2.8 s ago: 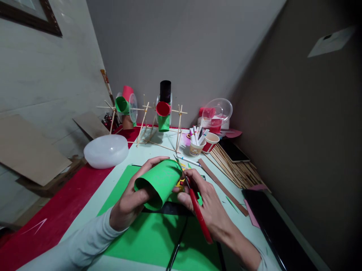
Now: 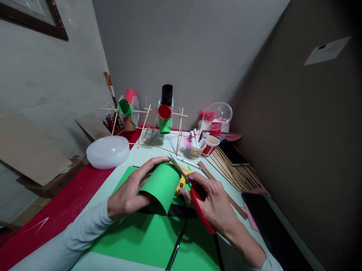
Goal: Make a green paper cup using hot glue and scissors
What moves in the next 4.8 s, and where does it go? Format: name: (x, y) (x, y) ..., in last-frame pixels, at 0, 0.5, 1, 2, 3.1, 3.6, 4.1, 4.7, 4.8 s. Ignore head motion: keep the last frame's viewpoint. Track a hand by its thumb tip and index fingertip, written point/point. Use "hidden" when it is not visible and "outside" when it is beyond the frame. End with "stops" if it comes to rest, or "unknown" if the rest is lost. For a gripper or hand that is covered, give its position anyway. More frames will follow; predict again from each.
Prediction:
green paper cup: (161, 187) (157, 185) (155, 181) (152, 174) (154, 176) (155, 149) stops
red-handled scissors: (192, 192) (202, 179) (201, 179) (199, 179) (197, 178) (200, 176) (200, 177) (181, 185) (181, 186)
left hand: (160, 197)/(169, 159) (160, 178)/(166, 165) unknown
right hand: (179, 189)/(187, 191) (187, 176)/(194, 184) (186, 176)/(192, 183) (186, 176)/(191, 182) (186, 175)/(192, 183) (188, 172)/(191, 180) (187, 173)/(190, 181) (184, 191)/(180, 176) (184, 191)/(179, 175)

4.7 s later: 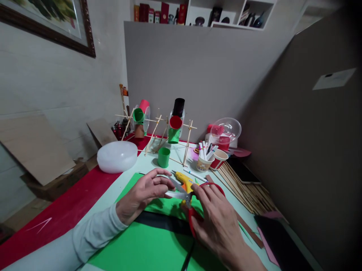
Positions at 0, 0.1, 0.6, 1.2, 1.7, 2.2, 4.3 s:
red-handled scissors: (191, 197) (190, 198) (191, 198) (194, 194) (189, 198) (189, 202) (228, 201)
left hand: (168, 184)/(171, 174) (172, 192)/(172, 178) (171, 194)/(167, 181) (158, 175)/(157, 170) (166, 184)/(165, 192) (170, 195)/(165, 201) unknown
right hand: (194, 205)/(189, 187) (193, 204)/(188, 187) (196, 202)/(186, 188) (199, 199)/(193, 184) (194, 207)/(187, 189) (190, 211)/(183, 193) (231, 203)/(235, 198)

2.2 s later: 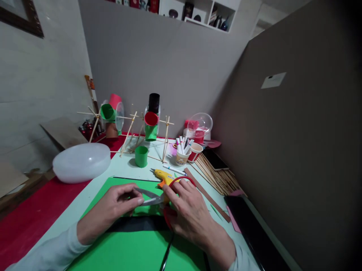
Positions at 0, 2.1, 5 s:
red-handled scissors: (166, 199) (204, 191) (211, 190)
yellow hot glue gun: (164, 178) (164, 178) (41, 215)
green paper strip: (147, 209) (147, 209) (136, 219)
black paper strip: (141, 224) (141, 224) (137, 196)
right hand: (168, 206)/(161, 190) (205, 190)/(209, 185) (155, 234)/(159, 196)

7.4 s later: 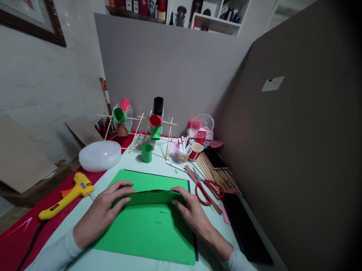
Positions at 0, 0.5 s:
green paper strip: (152, 198) (157, 187)
black paper strip: (154, 190) (150, 181)
left hand: (130, 199)/(135, 194) (132, 187)/(139, 175)
right hand: (176, 200)/(170, 194) (187, 188)/(174, 179)

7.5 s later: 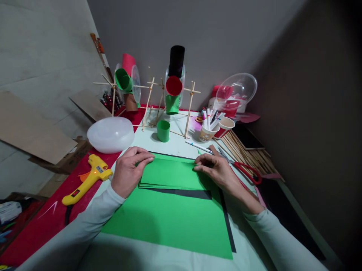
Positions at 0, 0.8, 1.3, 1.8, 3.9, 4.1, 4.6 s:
green paper strip: (171, 173) (174, 180) (176, 179) (177, 174) (175, 182) (174, 174) (179, 174)
left hand: (151, 157)/(155, 157) (160, 174)/(163, 168) (167, 184)/(168, 167) (161, 163)/(160, 162) (160, 167)/(160, 153) (157, 162)/(158, 150) (158, 159)/(157, 159)

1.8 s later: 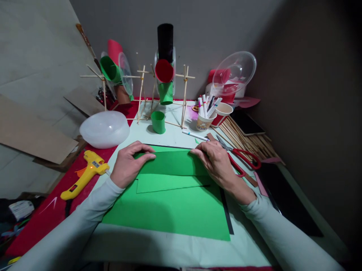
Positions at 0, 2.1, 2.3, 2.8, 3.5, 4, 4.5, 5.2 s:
green paper strip: (173, 163) (172, 172) (169, 164) (174, 163) (179, 175) (177, 174) (176, 174) (174, 180)
left hand: (155, 154)/(155, 153) (155, 158)/(155, 144) (151, 153)/(152, 141) (152, 150)/(151, 151) (158, 155)/(156, 161) (153, 152)/(151, 157) (151, 150)/(149, 157) (153, 163)/(153, 165)

